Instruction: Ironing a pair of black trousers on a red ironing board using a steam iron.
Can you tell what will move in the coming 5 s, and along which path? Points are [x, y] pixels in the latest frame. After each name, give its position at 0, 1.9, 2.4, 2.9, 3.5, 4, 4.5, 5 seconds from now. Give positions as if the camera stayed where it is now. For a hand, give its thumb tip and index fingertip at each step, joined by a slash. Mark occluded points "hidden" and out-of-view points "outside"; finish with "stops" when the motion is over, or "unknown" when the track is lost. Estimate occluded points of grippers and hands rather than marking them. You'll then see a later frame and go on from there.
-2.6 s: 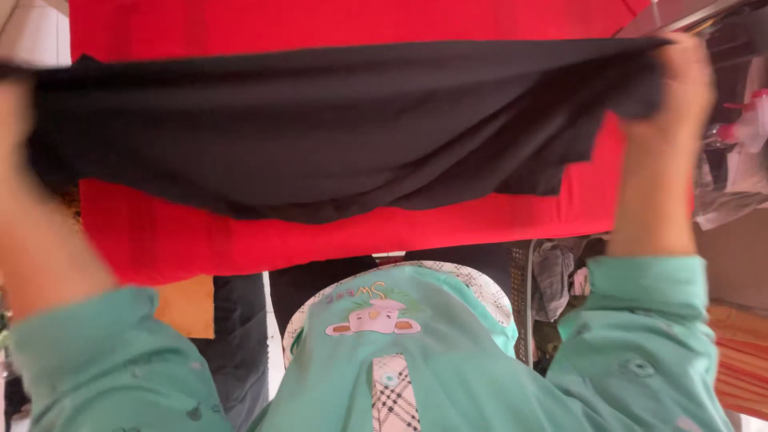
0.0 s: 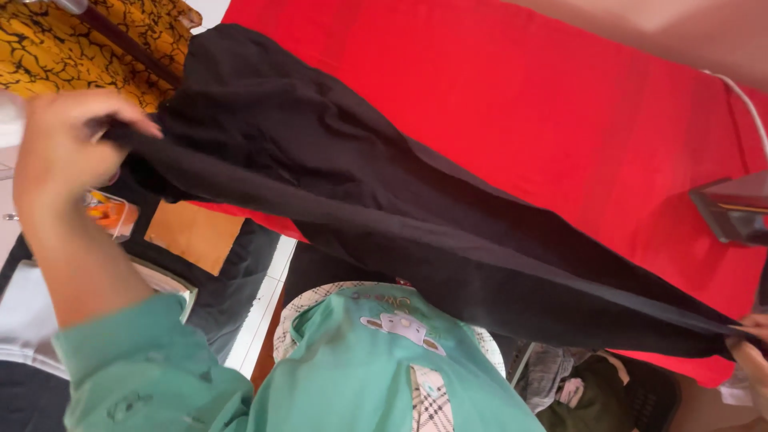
black trousers: [372, 210] hidden [498, 7] [427, 112] [444, 117] [459, 120] [420, 116] [453, 118]

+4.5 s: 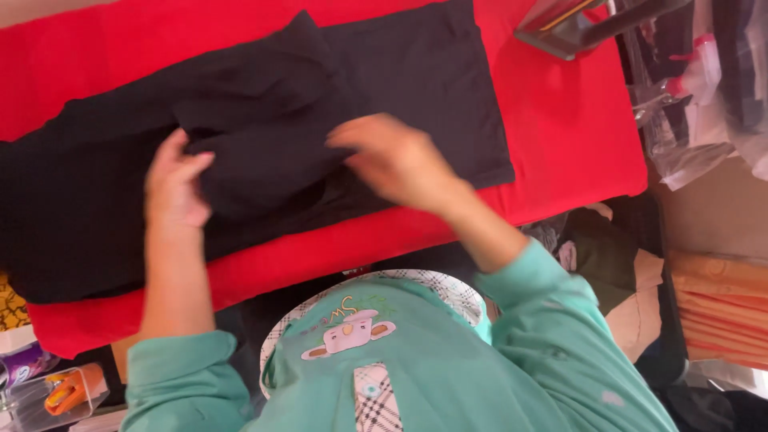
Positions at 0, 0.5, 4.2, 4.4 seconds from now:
black trousers: [258, 150] [268, 147] [365, 142] [290, 84]
left hand: [179, 151]/[179, 122] [116, 75]/[119, 79] unknown
right hand: [361, 161]/[343, 138] [506, 166]/[519, 160] [512, 165]/[508, 156] [507, 162]/[506, 151]

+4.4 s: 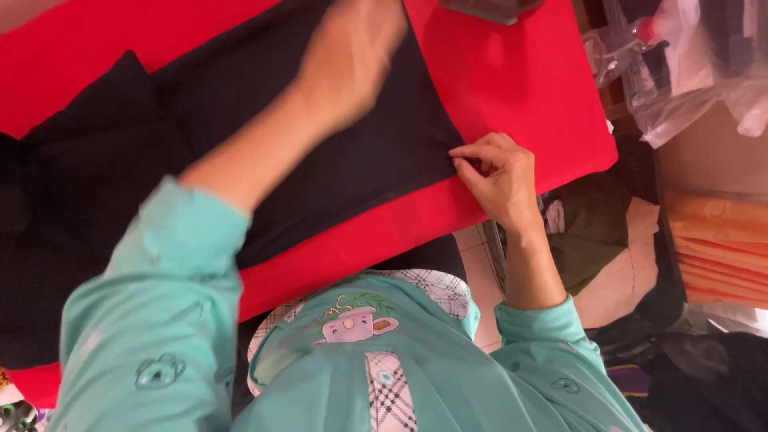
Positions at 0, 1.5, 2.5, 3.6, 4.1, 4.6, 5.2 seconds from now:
black trousers: [210, 102] [185, 165] [185, 165] [145, 161] [128, 165] [97, 160] [97, 160]
steam iron: [492, 7] [487, 4] [286, 177] outside [188, 3] [229, 42] [280, 91]
left hand: [381, 57]/[391, 34] [436, 205]/[430, 168] [267, 16]/outside [136, 58]/[139, 46] [34, 75]/[41, 60] [175, 340]/[196, 334] [197, 427]/[200, 425]
right hand: [459, 163]/[456, 151] outside [344, 157]/[394, 139] [284, 8]/outside [223, 15]/outside unknown

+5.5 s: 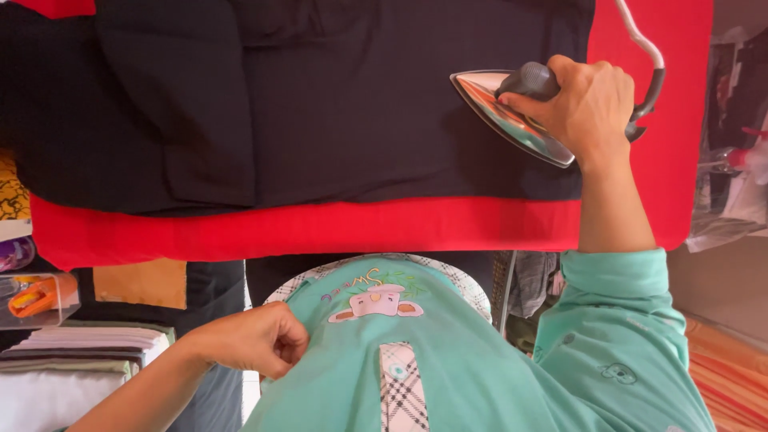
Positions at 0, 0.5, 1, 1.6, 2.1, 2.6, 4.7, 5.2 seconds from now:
steam iron: [534, 108] [530, 111] [525, 110] [525, 107] [522, 107] [529, 134] [574, 161] [566, 160]
left hand: [282, 377]/[281, 373] [282, 340]/[281, 325] [465, 351]/[448, 342] [440, 362]/[423, 346] [448, 329]/[443, 316] [460, 216]/[459, 209] unknown
right hand: [509, 104]/[563, 99] [503, 108]/[560, 104] [495, 105]/[554, 100] [493, 99]/[551, 94] [500, 83]/[552, 82] [511, 111]/[561, 109] [548, 160]/[591, 148] [553, 152]/[602, 151]

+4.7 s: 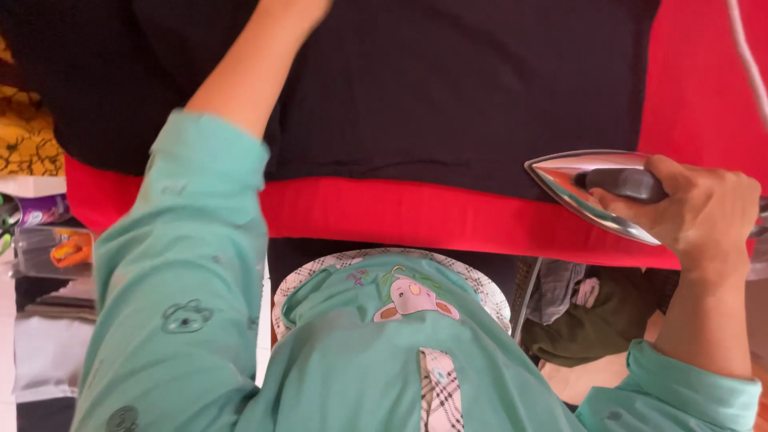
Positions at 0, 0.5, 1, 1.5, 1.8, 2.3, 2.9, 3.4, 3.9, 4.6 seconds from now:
black trousers: [336, 78] [336, 78] [332, 88] [341, 95] [339, 94] [333, 93] [333, 93] [333, 93] [333, 93] [331, 100]
steam iron: [624, 196] [614, 192] [617, 191] [617, 196] [581, 197] [497, 198] [470, 95] [485, 193] [562, 183] [441, 205]
right hand: [595, 190]/[646, 185] [600, 181]/[657, 187] [596, 179]/[661, 188] [593, 202]/[642, 182] [549, 210]/[605, 194] [455, 209]/[510, 200] [427, 97]/[486, 73] [448, 197]/[503, 180] [536, 186]/[588, 177] [409, 211]/[455, 202]

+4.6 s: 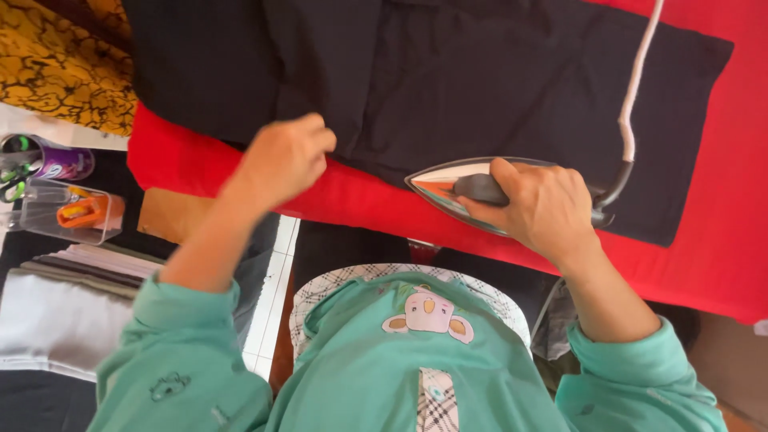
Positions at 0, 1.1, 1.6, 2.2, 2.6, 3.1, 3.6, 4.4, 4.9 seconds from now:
black trousers: [402, 84] [408, 78] [413, 72] [419, 64] [419, 64] [415, 100] [411, 111] [402, 93] [402, 93]
steam iron: [494, 194] [493, 184] [491, 171] [471, 126] [457, 69] [566, 218] [529, 228] [417, 193] [373, 145]
left hand: [317, 149]/[322, 143] outside unknown
right hand: [462, 196]/[509, 193] [460, 185]/[504, 180] [458, 180]/[502, 175] [441, 132]/[484, 123] [423, 43]/[463, 29] [539, 207]/[587, 205] [501, 228]/[537, 216] [380, 195]/[426, 187] [325, 150]/[381, 134]

